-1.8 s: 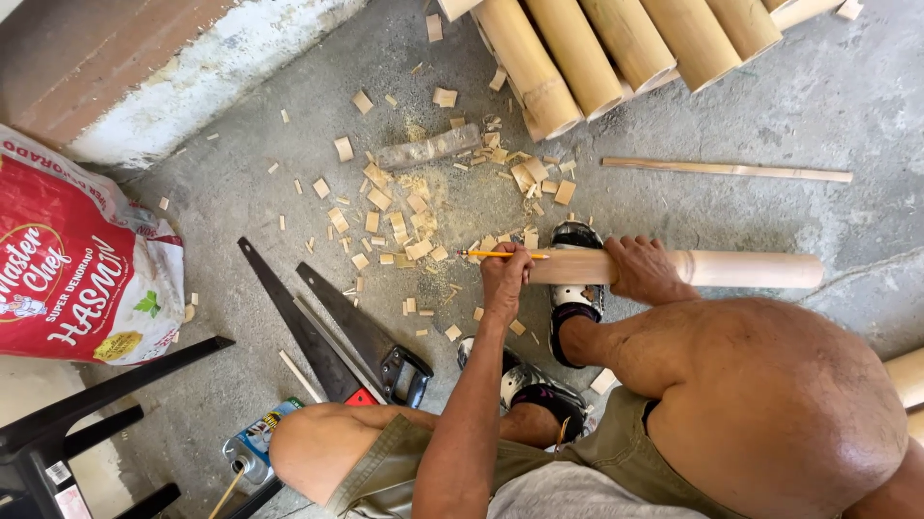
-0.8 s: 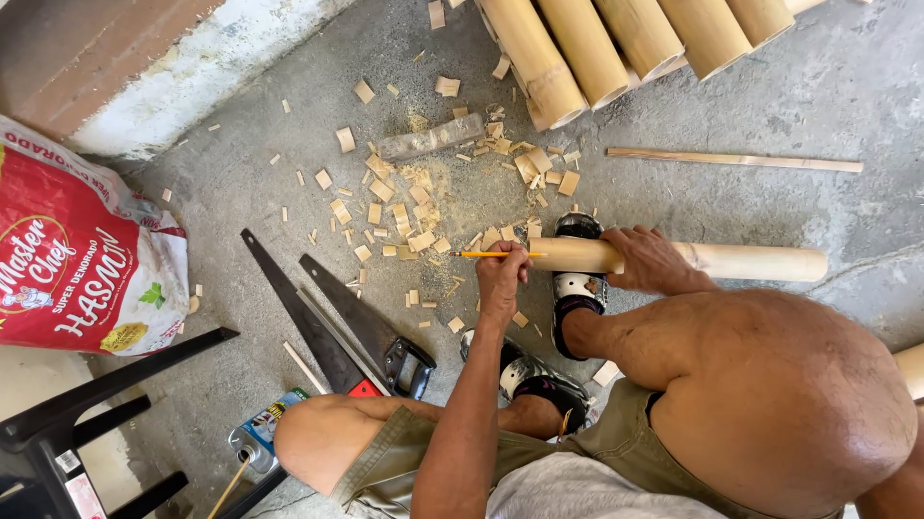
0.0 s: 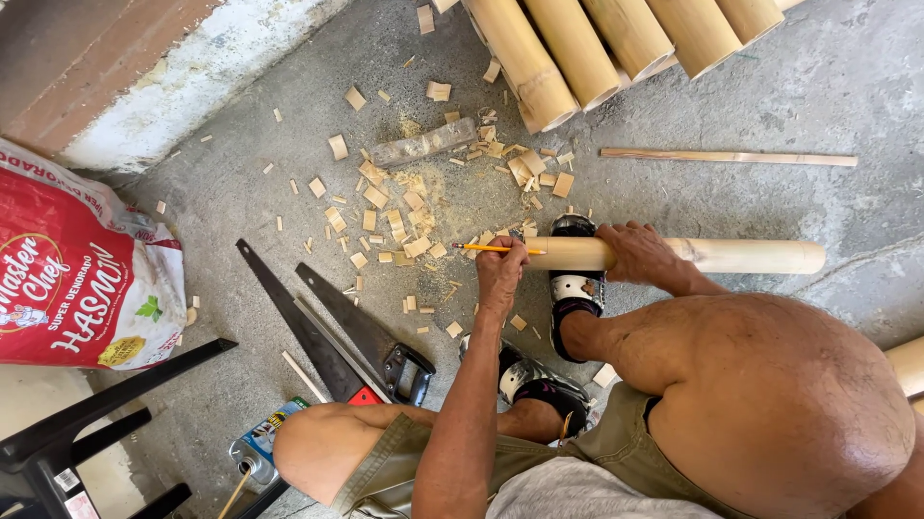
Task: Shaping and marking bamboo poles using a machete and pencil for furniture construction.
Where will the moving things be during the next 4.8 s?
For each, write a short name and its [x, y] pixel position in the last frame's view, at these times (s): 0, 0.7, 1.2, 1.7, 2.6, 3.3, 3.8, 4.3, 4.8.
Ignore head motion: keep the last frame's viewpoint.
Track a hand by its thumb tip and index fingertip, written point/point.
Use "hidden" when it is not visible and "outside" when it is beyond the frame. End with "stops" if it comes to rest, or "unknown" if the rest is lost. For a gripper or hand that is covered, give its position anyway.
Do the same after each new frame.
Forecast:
bamboo tube: [674, 255] [671, 259] [674, 258] [672, 255] [674, 253] [674, 259] [673, 256] [674, 256] [695, 247]
left hand: [525, 247]/[525, 248] [520, 244]/[520, 244] [523, 253]/[523, 255] [520, 245]/[519, 245] [522, 261]/[523, 263] [522, 248]/[523, 251] [520, 245]/[521, 249] [522, 256]/[523, 258] [521, 249]/[514, 230]
right hand: [609, 279]/[601, 240] [612, 282]/[605, 241] [612, 282]/[607, 240] [613, 280]/[607, 241] [613, 280]/[606, 239] [611, 283]/[608, 245] [609, 284]/[605, 245] [612, 280]/[608, 244] [629, 263]/[615, 236]

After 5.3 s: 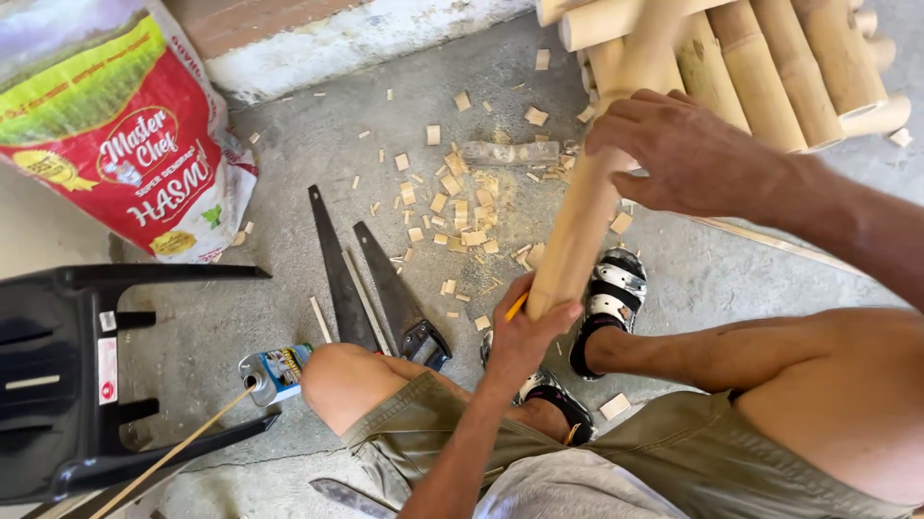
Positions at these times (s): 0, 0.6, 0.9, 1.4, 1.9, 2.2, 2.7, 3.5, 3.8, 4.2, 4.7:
bamboo tube: [606, 159] [519, 278] [529, 275] [536, 267] [536, 264] stops
yellow pencil: [517, 306] [481, 347] [465, 366] [479, 362] [481, 335] [481, 328] [483, 328] [484, 324] [485, 320] [486, 334] [486, 336]
left hand: [579, 311]/[559, 284] [531, 371]/[523, 366] [486, 346]/[487, 329] [521, 340]/[520, 332] [529, 326]/[527, 321] [531, 325]/[532, 325] [533, 324]/[533, 325] [537, 325]/[538, 326] [537, 322]/[538, 322] [541, 336]/[541, 337] [539, 334]/[540, 336]
right hand: [615, 191]/[595, 163] [515, 306]/[519, 321] [537, 291]/[523, 312] [556, 288]/[533, 303] [561, 284]/[536, 296] stops

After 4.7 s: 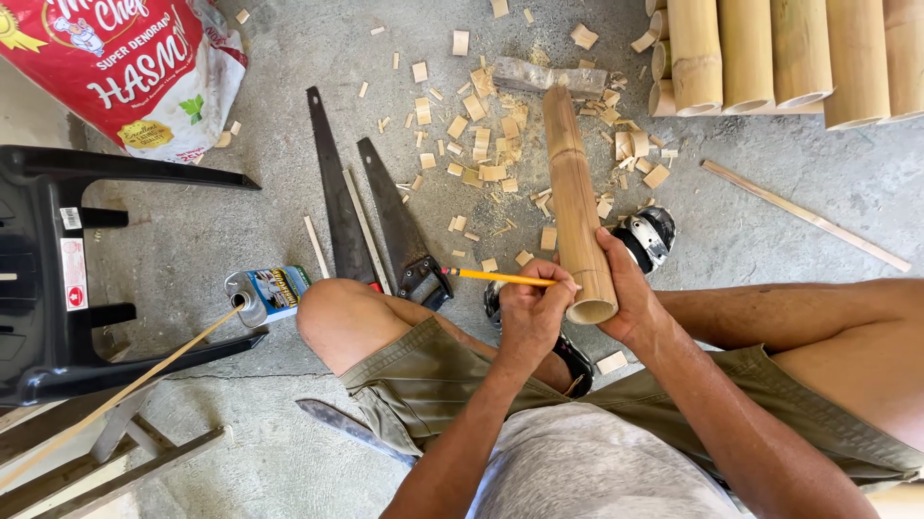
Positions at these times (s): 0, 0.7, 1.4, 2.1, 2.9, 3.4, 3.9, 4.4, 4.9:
bamboo tube: [573, 200] [570, 199] [570, 197] [567, 190] [557, 187] [558, 186] [559, 169] stops
yellow pencil: [508, 278] [523, 251] [529, 270] [514, 347] [526, 340] [527, 334] [538, 336] stops
left hand: [568, 281]/[569, 282] [577, 264]/[575, 265] [581, 280]/[578, 281] [560, 289]/[554, 281] [567, 275]/[556, 271] [569, 273]/[558, 269] [568, 271]/[557, 264] [576, 276]/[563, 272] [576, 272]/[563, 268]
right hand: [601, 229]/[568, 240] [591, 230]/[561, 243] [586, 231]/[560, 244] [587, 208]/[556, 221] [579, 202]/[550, 218] [578, 202]/[548, 218] [584, 166]/[553, 179] [590, 153]/[549, 170] [589, 157]/[550, 172]

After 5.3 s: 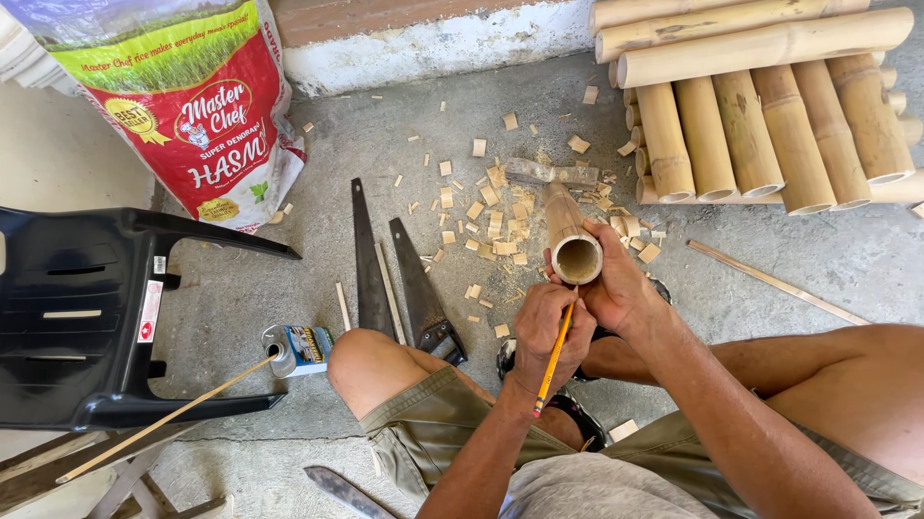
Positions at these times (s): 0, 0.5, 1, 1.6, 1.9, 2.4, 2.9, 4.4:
bamboo tube: [566, 229] [568, 232] [556, 250] [577, 254] stops
yellow pencil: [556, 352] [547, 356] [519, 341] [512, 338] [521, 310] [529, 297] [528, 312] [540, 293]
left hand: [581, 302]/[571, 294] [577, 307]/[568, 303] [546, 290]/[543, 275] [550, 304]/[548, 299] [571, 299]/[570, 297] [575, 296]/[576, 299] [581, 312]/[578, 314] [586, 303]/[583, 304]
right hand: [590, 220]/[561, 235] [590, 224]/[560, 238] [580, 248]/[548, 262] [579, 267]/[562, 282] [593, 263]/[562, 284] [593, 264]/[565, 286] [595, 263]/[565, 285] [590, 272]/[564, 288]

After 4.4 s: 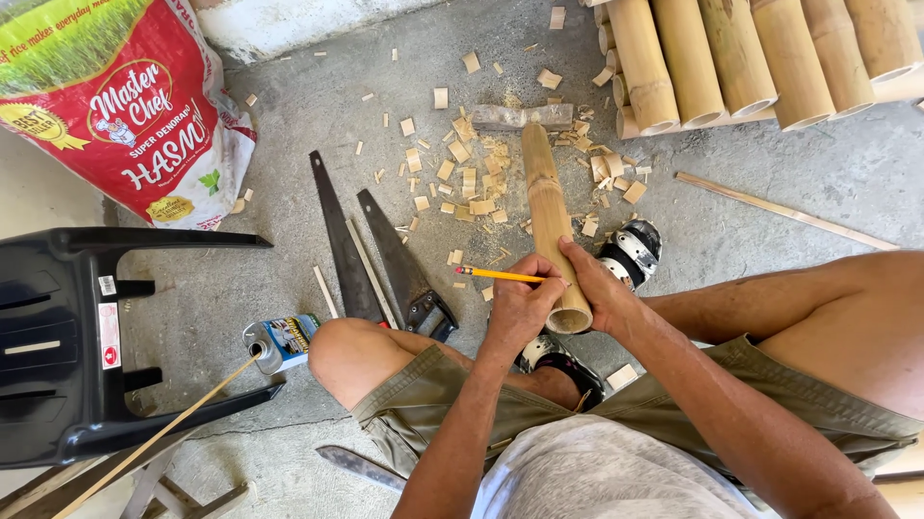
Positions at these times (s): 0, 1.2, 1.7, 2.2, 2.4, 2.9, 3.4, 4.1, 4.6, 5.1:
bamboo tube: [552, 223] [549, 226] [549, 229] [548, 229] [544, 231] [448, 184] [537, 246] [540, 231] stops
yellow pencil: [510, 275] [484, 298] [489, 295] [487, 305] [470, 322] [428, 235] [518, 307] [477, 300] [490, 292] [493, 298]
left hand: [559, 281]/[557, 283] [539, 283]/[536, 282] [539, 283]/[539, 282] [542, 294]/[541, 295] [521, 308]/[522, 305] [489, 218]/[474, 196] [544, 286]/[515, 238] [531, 291]/[533, 285] [543, 294]/[548, 294] [543, 300]/[549, 300]
right hand: [564, 241]/[539, 260] [570, 237]/[540, 260] [572, 237]/[542, 261] [571, 236]/[541, 261] [561, 237]/[536, 262] [522, 298]/[533, 232] [539, 233]/[523, 247] [553, 241]/[528, 269] [557, 250]/[539, 267] [556, 252]/[540, 270]

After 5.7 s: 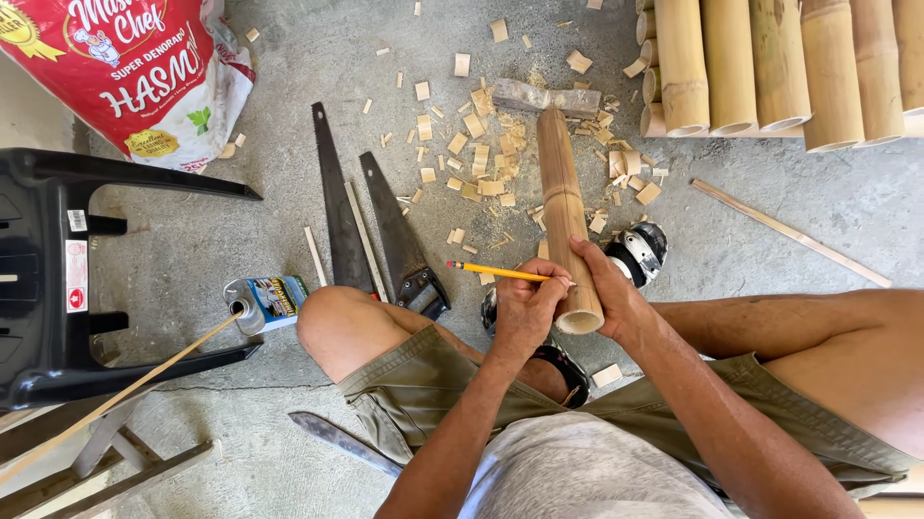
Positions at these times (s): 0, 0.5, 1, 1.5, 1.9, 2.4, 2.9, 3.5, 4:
yellow pencil: [510, 272] [498, 290] [496, 285] [498, 297] [499, 296] [489, 301] [519, 270] [523, 289] [520, 279]
left hand: [563, 280]/[569, 283] [553, 288]/[554, 285] [552, 285]/[555, 282] [554, 297]/[558, 294] [556, 296]/[560, 294] [548, 305]/[552, 303] [568, 282]/[568, 282] [570, 299]/[569, 301] [569, 292]/[568, 294]

